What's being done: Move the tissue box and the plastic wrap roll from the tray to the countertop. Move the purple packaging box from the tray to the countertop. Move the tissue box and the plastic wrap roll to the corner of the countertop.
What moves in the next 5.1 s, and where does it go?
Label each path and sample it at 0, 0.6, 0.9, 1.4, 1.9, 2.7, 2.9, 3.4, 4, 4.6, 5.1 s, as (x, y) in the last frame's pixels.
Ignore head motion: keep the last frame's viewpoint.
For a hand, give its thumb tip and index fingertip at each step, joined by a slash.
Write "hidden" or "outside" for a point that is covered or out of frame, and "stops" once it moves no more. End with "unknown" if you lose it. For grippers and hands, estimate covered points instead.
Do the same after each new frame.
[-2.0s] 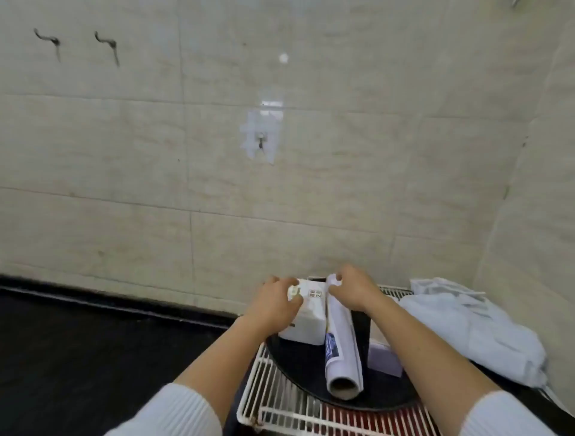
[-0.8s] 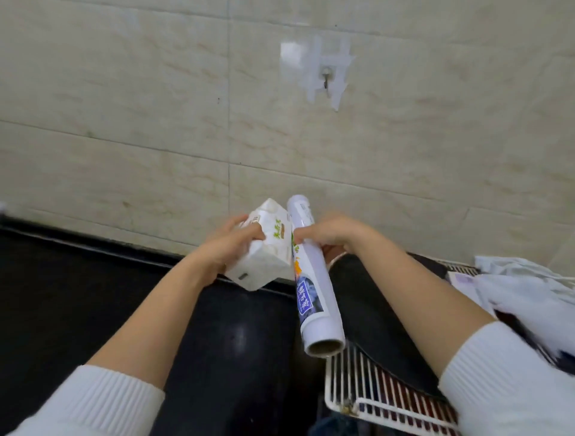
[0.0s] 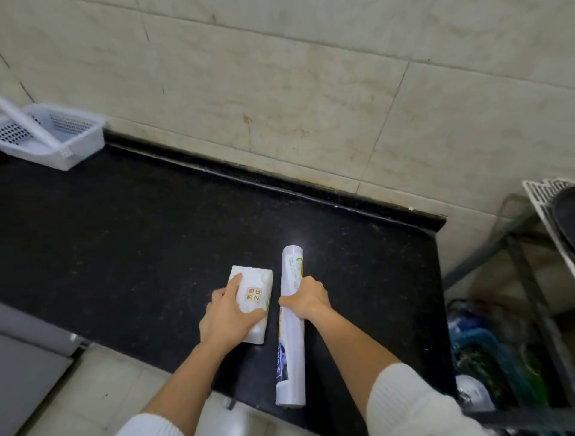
white tissue box: (249, 302) (244, 300) (244, 300) (244, 300) (244, 300) (244, 300) (244, 300) (250, 300) (113, 281) outside outside
thick plastic wrap roll: (291, 325) (305, 290) (305, 290) (305, 290) (305, 290) (305, 290) (305, 290) (291, 326) (161, 278) outside outside
purple packaging box: outside outside outside outside outside (352, 335) stops
left hand: (262, 308)/(238, 273) (396, 245)/(378, 212) outside outside outside (204, 350)/(190, 327) (210, 350)/(201, 331) (266, 321)/(244, 290) (95, 291)/(82, 266) outside outside
right hand: (278, 300)/(298, 290) (421, 250)/(425, 249) outside outside outside (336, 333)/(364, 313) (334, 339)/(363, 319) (273, 320)/(300, 304) (138, 274)/(164, 270) outside outside

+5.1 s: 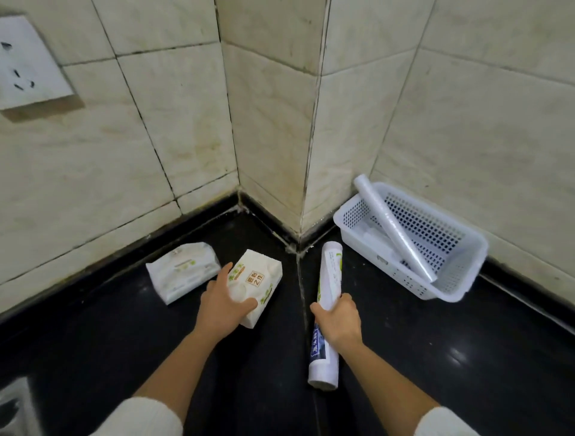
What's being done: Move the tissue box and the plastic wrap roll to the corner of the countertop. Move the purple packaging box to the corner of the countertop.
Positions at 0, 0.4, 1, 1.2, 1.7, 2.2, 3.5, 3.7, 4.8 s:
white tissue box: (252, 285) (241, 271) (236, 273) stops
thick plastic wrap roll: (327, 315) (317, 305) stops
purple packaging box: hidden hidden hidden hidden hidden hidden outside outside (415, 348)
left hand: (255, 301)/(230, 262) (239, 288)/(224, 254) outside/(446, 398) outside unknown
right hand: (314, 303)/(334, 303) (301, 299)/(328, 293) outside outside unknown

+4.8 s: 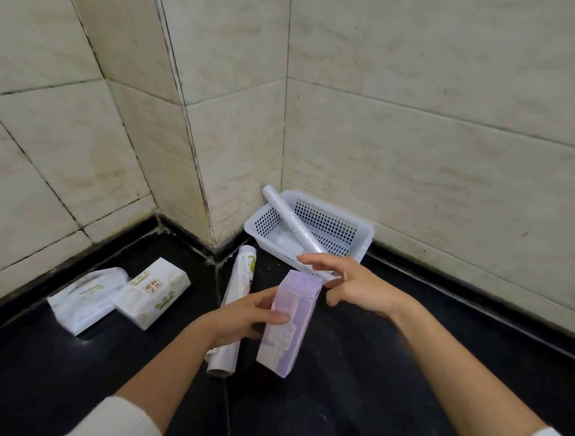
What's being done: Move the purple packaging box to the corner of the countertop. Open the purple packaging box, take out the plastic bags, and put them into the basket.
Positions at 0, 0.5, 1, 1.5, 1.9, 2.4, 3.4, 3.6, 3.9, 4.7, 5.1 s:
purple packaging box: (289, 324) (307, 327) (305, 309) (305, 303) (306, 303) (300, 306) (272, 280) (272, 278) (308, 292) (342, 362) (342, 362)
bundle of clear plastic bags: hidden hidden hidden hidden hidden hidden (329, 285) (338, 279) (381, 231) (311, 243) (313, 248)
left hand: (293, 318)/(301, 291) (317, 327)/(310, 270) (310, 337)/(312, 281) (309, 334)/(312, 276) (311, 338)/(313, 275) (301, 333)/(311, 274) (274, 305)/(290, 254) (279, 304)/(290, 252) (303, 320)/(307, 271) (292, 270)/(287, 250) (290, 264)/(278, 237)
right hand: (329, 301)/(297, 263) (323, 301)/(323, 288) (335, 271)/(332, 274) (333, 287)/(342, 299) (324, 293)/(315, 273) (316, 302)/(330, 311) (332, 266)/(325, 273) (343, 278)/(342, 274) (403, 247)/(402, 245) (324, 250)/(327, 244) (331, 250)/(334, 250)

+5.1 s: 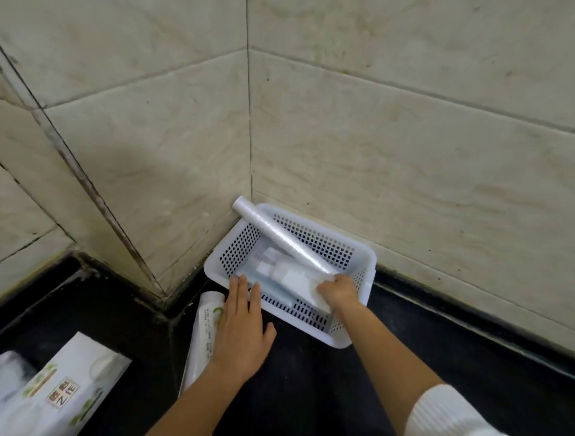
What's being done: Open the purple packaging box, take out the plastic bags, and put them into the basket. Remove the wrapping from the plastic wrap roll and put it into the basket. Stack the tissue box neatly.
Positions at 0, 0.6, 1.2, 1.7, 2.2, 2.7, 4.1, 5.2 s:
white tissue box: (63, 391) (63, 391) (63, 391) (63, 391) (63, 391) (63, 391) (49, 402) (55, 307)
thick plastic wrap roll: (203, 346) (203, 346) (218, 374) (223, 369) (273, 363) (291, 251) (303, 251) (303, 251)
bundle of clear plastic bags: (298, 281) (293, 297) stops
printed paper wrapper: hidden hidden (198, 410) (211, 422) (207, 407) (216, 329) stops
soft opened tissue pack: (13, 373) (13, 373) (13, 373) (13, 373) (13, 373) (13, 373) outside (29, 274)
left hand: (272, 318)/(253, 279) (274, 326)/(257, 278) outside/(182, 419) outside outside/(191, 431) (252, 323)/(230, 282) outside (6, 294)/(3, 292)
right hand: (323, 286)/(326, 282) (311, 297)/(315, 295) (192, 408)/(191, 390) (178, 411)/(221, 392) (242, 410)/(265, 391) (288, 278)/(301, 260) outside/(50, 386) (77, 300)/(78, 288)

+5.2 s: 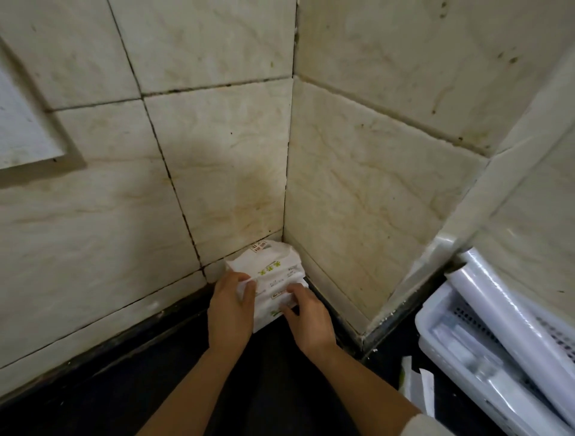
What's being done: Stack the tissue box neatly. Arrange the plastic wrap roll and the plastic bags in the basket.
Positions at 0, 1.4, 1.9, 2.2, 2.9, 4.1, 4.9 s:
thick plastic wrap roll: (517, 342) (500, 323) (564, 279) (523, 299) (537, 319) stops
bundle of clear plastic bags: (517, 396) (517, 396) (517, 396) (517, 396) (534, 422) (570, 351) (501, 387)
thin plastic wrap roll: (523, 320) (523, 320) (529, 325) (507, 336) (491, 317) stops
left hand: (253, 280)/(248, 276) (505, 346)/(512, 303) (511, 335)/(526, 295) (484, 340)/(493, 317) (480, 330)/(487, 328) (469, 328)/(476, 314) (467, 345)/(469, 319)
right hand: (285, 303)/(286, 290) (524, 359)/(534, 346) outside (544, 335)/(554, 321) (531, 405)/(531, 379) (574, 372)/outside (499, 375)/(492, 351)

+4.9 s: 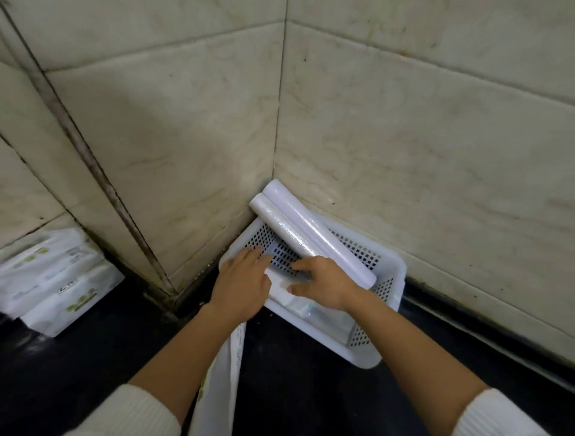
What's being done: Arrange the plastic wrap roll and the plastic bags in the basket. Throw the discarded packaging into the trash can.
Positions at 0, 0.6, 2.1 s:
bundle of clear plastic bags: (295, 295) (289, 311) hidden
printed paper wrapper: (220, 382) (222, 370) hidden
left hand: (265, 271)/(270, 248) outside/(208, 420) unknown
right hand: (287, 286)/(290, 268) outside unknown

